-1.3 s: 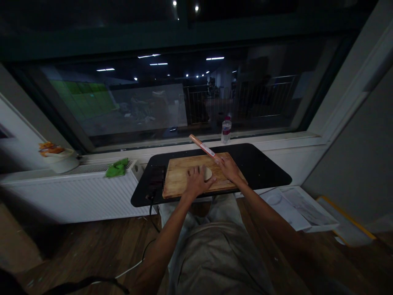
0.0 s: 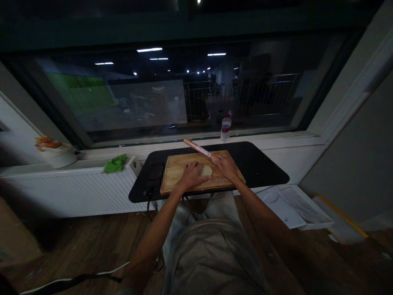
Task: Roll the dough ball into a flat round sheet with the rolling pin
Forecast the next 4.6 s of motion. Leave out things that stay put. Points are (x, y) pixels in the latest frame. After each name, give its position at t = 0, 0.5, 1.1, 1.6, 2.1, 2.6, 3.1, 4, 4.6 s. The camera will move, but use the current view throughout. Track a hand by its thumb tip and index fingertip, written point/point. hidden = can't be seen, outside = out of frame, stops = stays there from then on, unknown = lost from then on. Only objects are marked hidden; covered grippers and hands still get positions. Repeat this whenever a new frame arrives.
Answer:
wooden rolling pin with red and white label: (203, 151) (199, 161) (203, 165) (202, 164) (203, 165) (204, 165) (203, 165) (204, 169) (204, 170)
left hand: (209, 177)/(204, 166) (184, 157)/(187, 155) (190, 160)/(191, 162) (190, 160)/(191, 160) (192, 162)/(192, 159) (192, 164)/(193, 161) (192, 162)/(192, 161) (192, 166)/(192, 166) (192, 167)/(191, 168)
right hand: (213, 160)/(213, 159) (210, 164)/(208, 160) (214, 161)/(212, 162) (213, 156)/(209, 151) (212, 157)/(213, 150) (213, 159)/(213, 151) (213, 160)/(212, 153) (215, 163)/(214, 162) (217, 163)/(218, 164)

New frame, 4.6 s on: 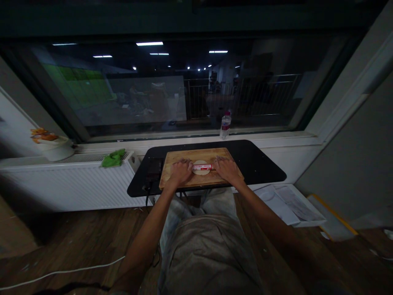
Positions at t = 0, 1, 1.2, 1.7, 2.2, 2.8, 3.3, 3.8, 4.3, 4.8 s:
left hand: (191, 163)/(190, 165) (191, 168)/(192, 164) (191, 169)/(192, 165) (191, 170)/(193, 166) (191, 164)/(191, 162) (191, 158)/(190, 158) (191, 158)/(190, 155) (190, 163)/(192, 159) (190, 163)/(192, 162) (190, 163)/(191, 163)
right hand: (216, 161)/(217, 162) (217, 167)/(217, 162) (217, 168)/(217, 162) (217, 171)/(216, 163) (215, 162)/(215, 161) (214, 156)/(215, 157) unknown

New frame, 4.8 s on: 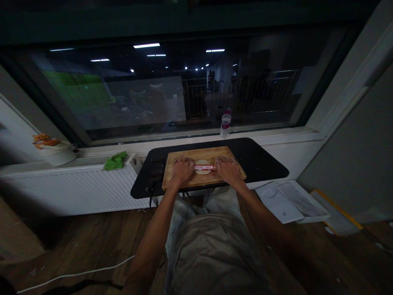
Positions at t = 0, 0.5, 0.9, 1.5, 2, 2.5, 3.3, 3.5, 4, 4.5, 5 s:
right hand: (216, 161)/(215, 159) (214, 155)/(213, 152) (212, 151)/(211, 149) (213, 149)/(214, 147) (214, 151)/(213, 152) (215, 156)/(215, 153) (215, 163)/(218, 156) (213, 166)/(216, 160) (215, 159)/(218, 156) (214, 151)/(215, 152) (210, 147)/(211, 149)

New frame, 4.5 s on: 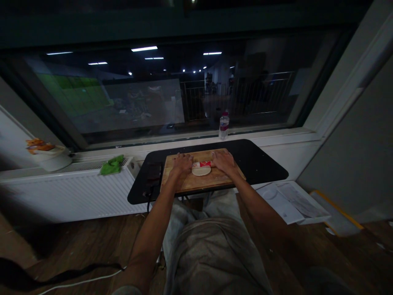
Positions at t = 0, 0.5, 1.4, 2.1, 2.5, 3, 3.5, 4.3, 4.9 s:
right hand: (213, 153)/(213, 154) (208, 149)/(210, 151) (214, 157)/(215, 153) (211, 169)/(215, 164) (210, 171)/(214, 166) (215, 158)/(217, 157) (212, 150)/(211, 151) (212, 152)/(211, 151) (215, 157)/(215, 155)

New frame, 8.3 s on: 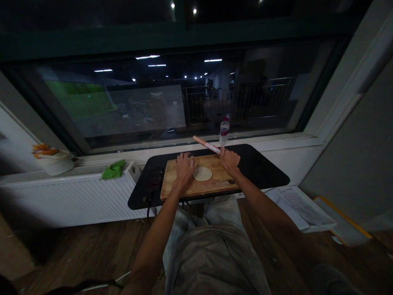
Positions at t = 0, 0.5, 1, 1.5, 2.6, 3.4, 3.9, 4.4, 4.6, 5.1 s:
wooden rolling pin with red and white label: (211, 147) (206, 152) (204, 155) (204, 157) stops
left hand: (192, 157)/(191, 154) (207, 179)/(206, 167) (206, 179)/(200, 166) (205, 179)/(198, 165) (200, 181)/(199, 166) (197, 178)/(198, 169) (201, 180)/(200, 168) (212, 178)/(213, 170) stops
right hand: (221, 147)/(223, 156) (211, 157)/(218, 157) (211, 158)/(216, 159) stops

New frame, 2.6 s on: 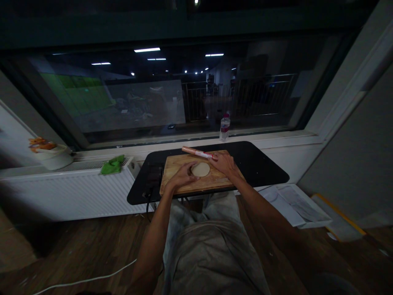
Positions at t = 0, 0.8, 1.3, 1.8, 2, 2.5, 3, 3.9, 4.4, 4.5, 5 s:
left hand: (200, 177)/(199, 162) (196, 174)/(198, 165) (201, 177)/(200, 164) (211, 174)/(213, 167) stops

